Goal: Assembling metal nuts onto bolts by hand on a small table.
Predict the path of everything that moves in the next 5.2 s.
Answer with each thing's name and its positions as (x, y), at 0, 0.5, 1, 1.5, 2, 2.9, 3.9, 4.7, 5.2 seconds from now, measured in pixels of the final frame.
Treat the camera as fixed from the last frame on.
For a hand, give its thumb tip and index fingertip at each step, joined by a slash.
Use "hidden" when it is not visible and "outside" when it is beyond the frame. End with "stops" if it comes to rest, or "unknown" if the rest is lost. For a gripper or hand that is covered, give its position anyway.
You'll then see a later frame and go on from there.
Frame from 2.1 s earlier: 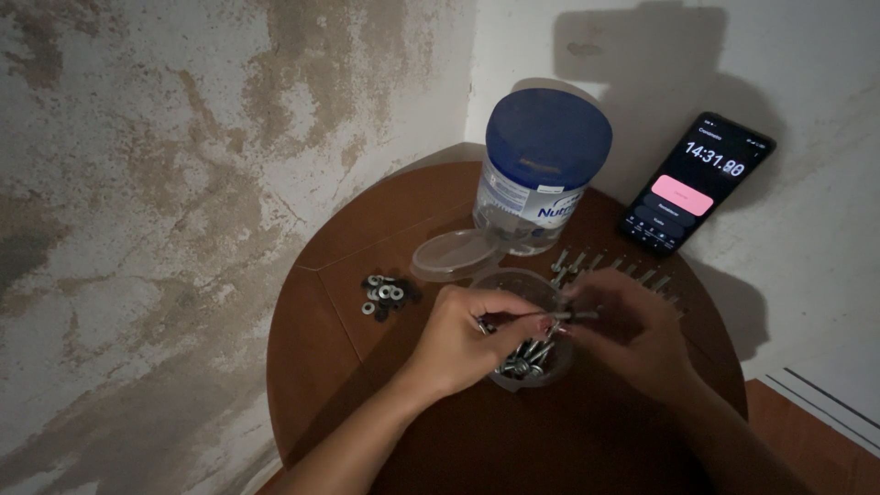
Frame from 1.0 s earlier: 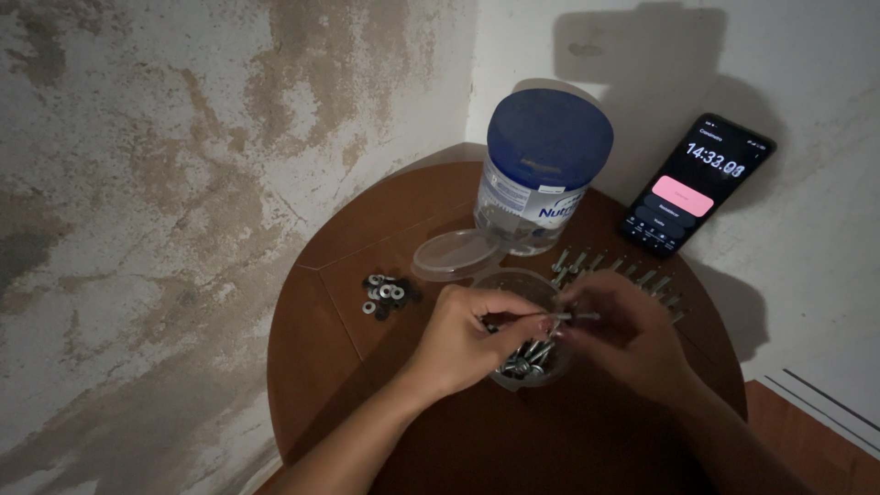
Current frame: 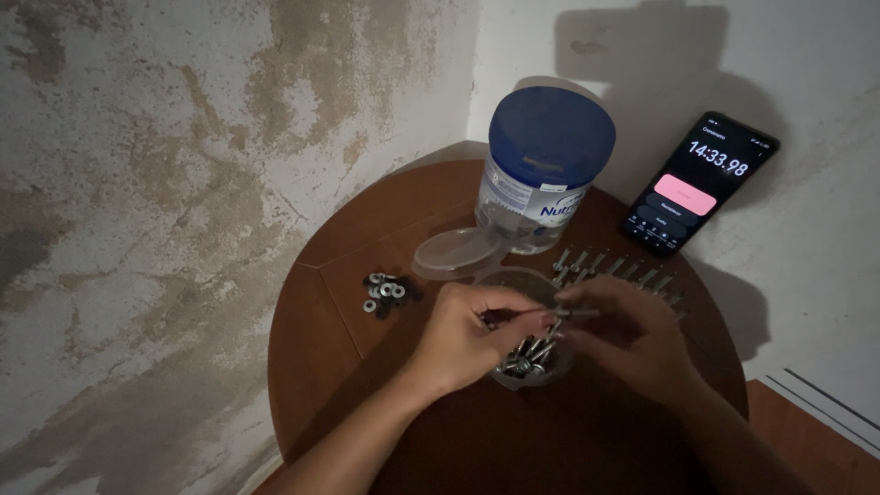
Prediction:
silver hex-head bolt: (572, 312) (572, 327) (569, 323) (579, 320) (569, 329) (567, 330) (555, 318) (559, 306) (563, 312)
small metal and rubber washer: (561, 313) (561, 328) (563, 324) (561, 320) (561, 330) (561, 333) (558, 317) (548, 307) (553, 315)
left hand: (550, 318)/(554, 316) (554, 331)/(561, 325) (556, 328)/(559, 323) (552, 325)/(557, 321) (554, 334)/(561, 329) (556, 338)/(562, 334) (557, 329)/(562, 300) (552, 319)/(553, 291) (551, 323)/(559, 304)
right hand: (569, 332)/(559, 297) (568, 335)/(556, 321) (583, 312)/(559, 321) (571, 328)/(565, 306) (583, 318)/(561, 333) (582, 320)/(561, 338) (589, 304)/(571, 331) (587, 313)/(570, 297) (596, 295)/(582, 327)

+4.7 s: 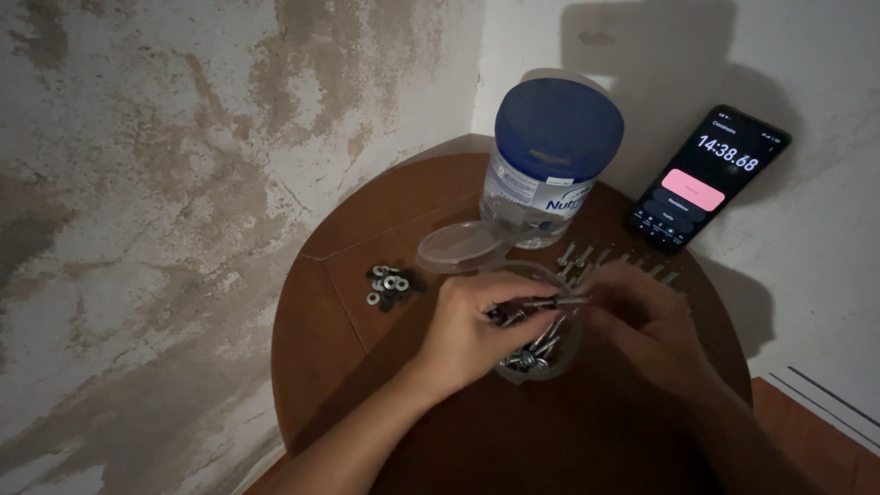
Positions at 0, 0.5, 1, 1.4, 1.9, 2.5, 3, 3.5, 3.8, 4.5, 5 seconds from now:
left hand: (559, 313)/(561, 286) (558, 317)/(567, 299) (554, 312)/(562, 289) (557, 317)/(566, 299) (556, 311)/(564, 293) (559, 317)/(566, 293) (560, 317)/(567, 298) (562, 315)/(556, 288) (567, 325)/(571, 300) (562, 314)/(559, 288) (563, 321)/(567, 296)
right hand: (594, 308)/(577, 292) (603, 290)/(588, 322) (592, 308)/(581, 294) (608, 284)/(593, 316) (597, 297)/(574, 308) (615, 294)/(583, 301) (601, 296)/(579, 324) (597, 315)/(586, 297) (608, 289)/(584, 326) (602, 296)/(578, 285) (614, 279)/(589, 315)

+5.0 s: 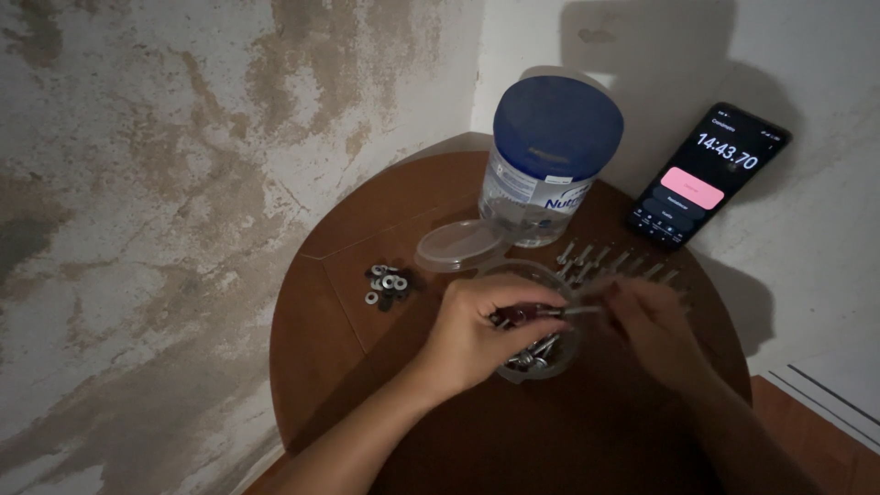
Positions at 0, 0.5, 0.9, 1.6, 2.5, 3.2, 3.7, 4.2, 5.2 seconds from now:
silver hex-head bolt: (580, 311) (577, 301) (580, 303) (577, 297) (578, 306) (573, 294) stops
small metal and rubber washer: (564, 313) (559, 305) (560, 307) (559, 304) (558, 307) (549, 291) (558, 303) (553, 293) (555, 296)
left hand: (563, 321)/(567, 296) (562, 313)/(564, 289) (559, 317)/(563, 291) (557, 311)/(563, 292) (561, 315)/(566, 292) (549, 303)/(546, 278) (560, 312)/(565, 290) (556, 307)/(552, 284) (557, 310)/(552, 288)
right hand: (614, 278)/(589, 314) (598, 295)/(583, 290) (596, 311)/(598, 276) (602, 291)/(584, 308) (608, 283)/(591, 324) (596, 302)/(587, 285) (617, 279)/(586, 319) (593, 294)/(582, 299) (602, 288)/(579, 307)

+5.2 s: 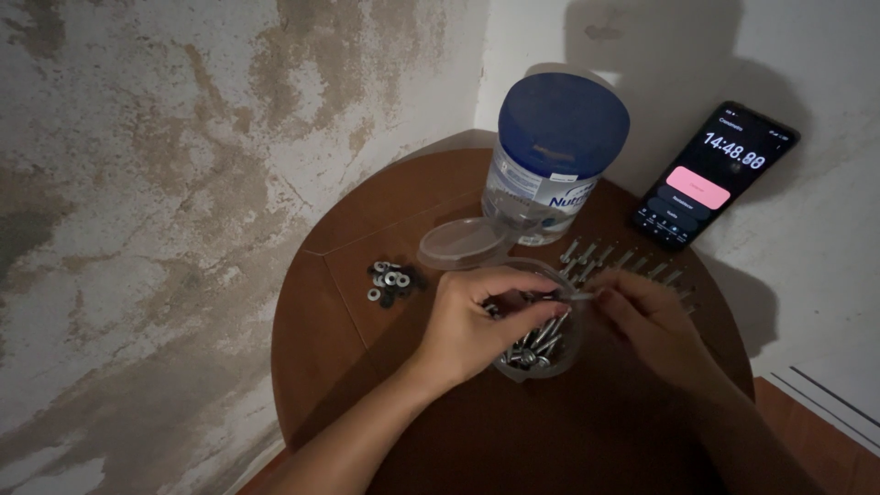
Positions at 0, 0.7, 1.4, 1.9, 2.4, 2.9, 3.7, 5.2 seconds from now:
silver hex-head bolt: (582, 297) (580, 303) (577, 303) (590, 277) (631, 248) (688, 244) (610, 274) hidden
small metal and rubber washer: (560, 296) (562, 305) (562, 303) (480, 230) hidden hidden hidden hidden
left hand: (561, 309)/(557, 288) (561, 313)/(568, 288) (564, 310)/(566, 288) (477, 241)/(482, 226) (386, 259)/(392, 268) (404, 248)/(395, 254) (519, 301)/(527, 289) (493, 325)/(502, 325)
right hand: (606, 288)/(582, 307) (602, 301)/(577, 293) (588, 307)/(577, 297) (595, 294)/(591, 276) (632, 264)/(627, 238) (698, 238)/(694, 228) (622, 277)/(616, 258) (581, 302)/(579, 286)

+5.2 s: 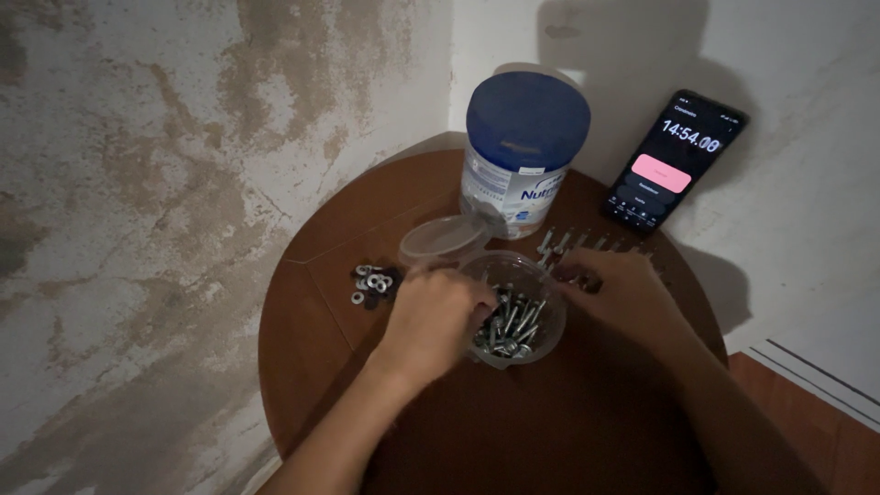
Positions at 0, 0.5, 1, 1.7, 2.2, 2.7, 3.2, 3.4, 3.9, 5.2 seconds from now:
silver bolt with washer: (492, 301) (495, 289) (499, 279) (521, 281) (543, 272) (542, 273) (551, 286) (555, 292) (550, 276) (554, 284)
left hand: (479, 317)/(487, 316) (500, 277)/(501, 260) (495, 262)/(493, 242) (506, 264)/(504, 250) (513, 268)/(513, 251) (515, 276)/(520, 267) (522, 290)/(529, 281) (529, 295)/(535, 287) (517, 281)/(528, 279) (523, 289)/(531, 279)
right hand: (562, 288)/(559, 273) (562, 284)/(555, 268) (605, 241)/(603, 228) (539, 324)/(553, 289) (571, 294)/(568, 264) (568, 286)/(559, 256) (570, 285)/(560, 282) (582, 276)/(573, 307) (572, 286)/(569, 254) (573, 287)/(563, 272)

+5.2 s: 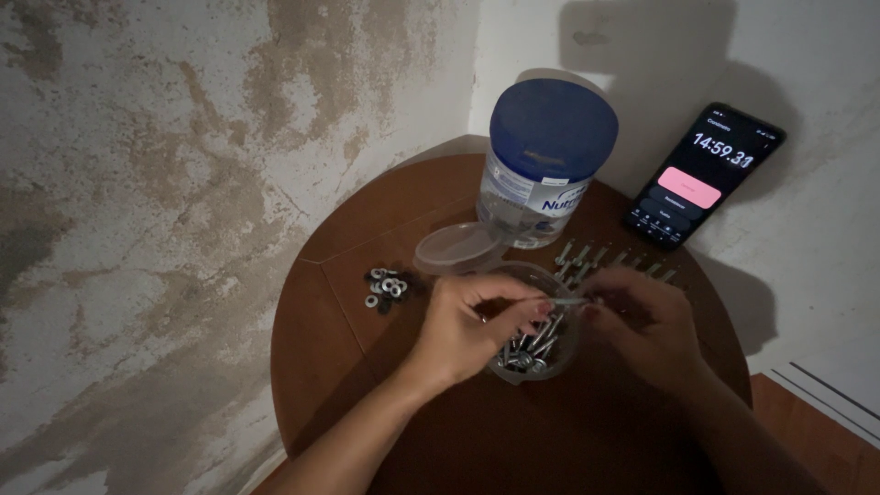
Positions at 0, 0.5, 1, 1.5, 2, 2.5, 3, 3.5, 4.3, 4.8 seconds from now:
right hand: (591, 304)/(582, 288) (585, 312)/(588, 268) (589, 305)/(582, 286) (595, 307)/(586, 282) (589, 310)/(587, 279) (600, 296)/(581, 301) (580, 311)/(579, 281) (598, 297)/(582, 317) (595, 299)/(582, 317) (582, 306)/(582, 273)

